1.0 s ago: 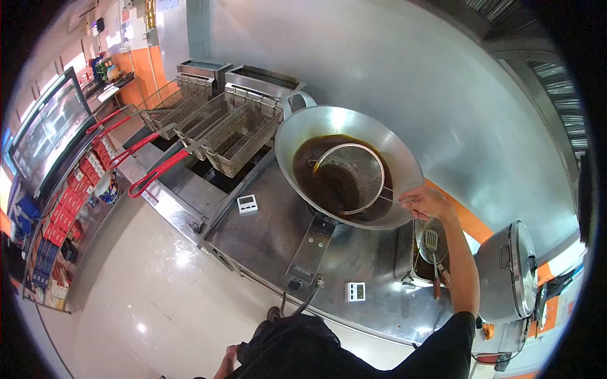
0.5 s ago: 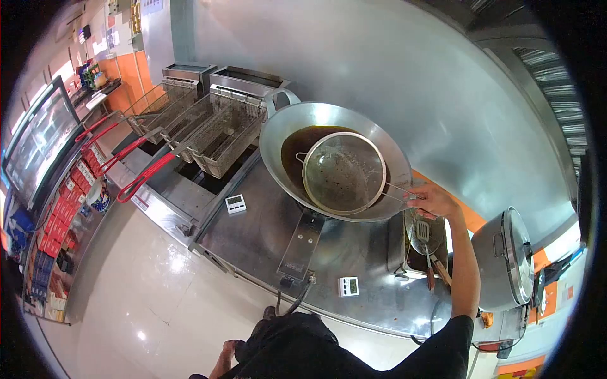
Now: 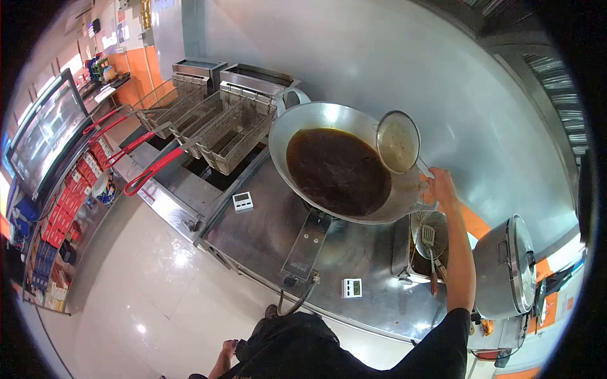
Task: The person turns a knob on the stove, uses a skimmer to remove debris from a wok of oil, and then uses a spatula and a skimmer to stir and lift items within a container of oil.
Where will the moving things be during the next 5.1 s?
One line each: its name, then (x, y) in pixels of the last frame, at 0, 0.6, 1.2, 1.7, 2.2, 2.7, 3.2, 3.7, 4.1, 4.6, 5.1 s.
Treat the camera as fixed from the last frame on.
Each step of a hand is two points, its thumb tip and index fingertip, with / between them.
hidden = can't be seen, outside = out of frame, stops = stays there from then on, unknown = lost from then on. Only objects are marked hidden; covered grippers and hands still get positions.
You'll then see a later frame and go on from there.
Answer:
fine mesh skimmer with wire handle: (398, 143) (371, 169) (350, 176) (353, 162) (378, 128) (355, 140) (334, 163) (336, 169) (356, 157) (438, 151) (457, 230)
right hand: (430, 176)/(430, 170) (409, 193)/(409, 191) (413, 201)/(409, 197) (416, 193)/(412, 188) (405, 166)/(407, 157) (384, 172)/(385, 165) (380, 187)/(380, 184) (395, 198)/(394, 193) (406, 197)/(406, 191) (464, 211)/(462, 208) (471, 281)/(473, 270)

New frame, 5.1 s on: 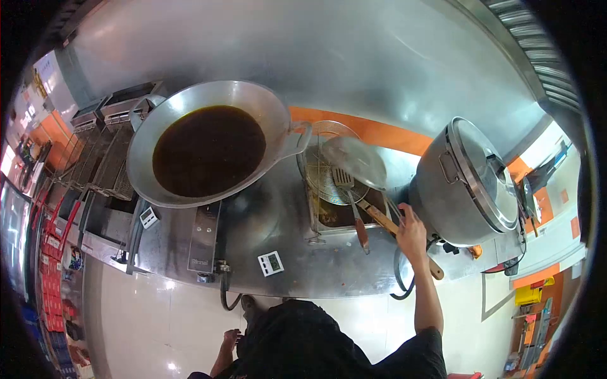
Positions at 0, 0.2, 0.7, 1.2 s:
fine mesh skimmer with wire handle: (355, 162) (357, 168) (349, 181) (348, 182)
left hand: (237, 326)/(240, 328) (242, 327)/(245, 329) (247, 338)/(249, 336) (247, 343)/(247, 343)
right hand: (405, 219)/(403, 205) (391, 227)/(393, 208) (374, 233)/(382, 215) (353, 285)/(354, 280)

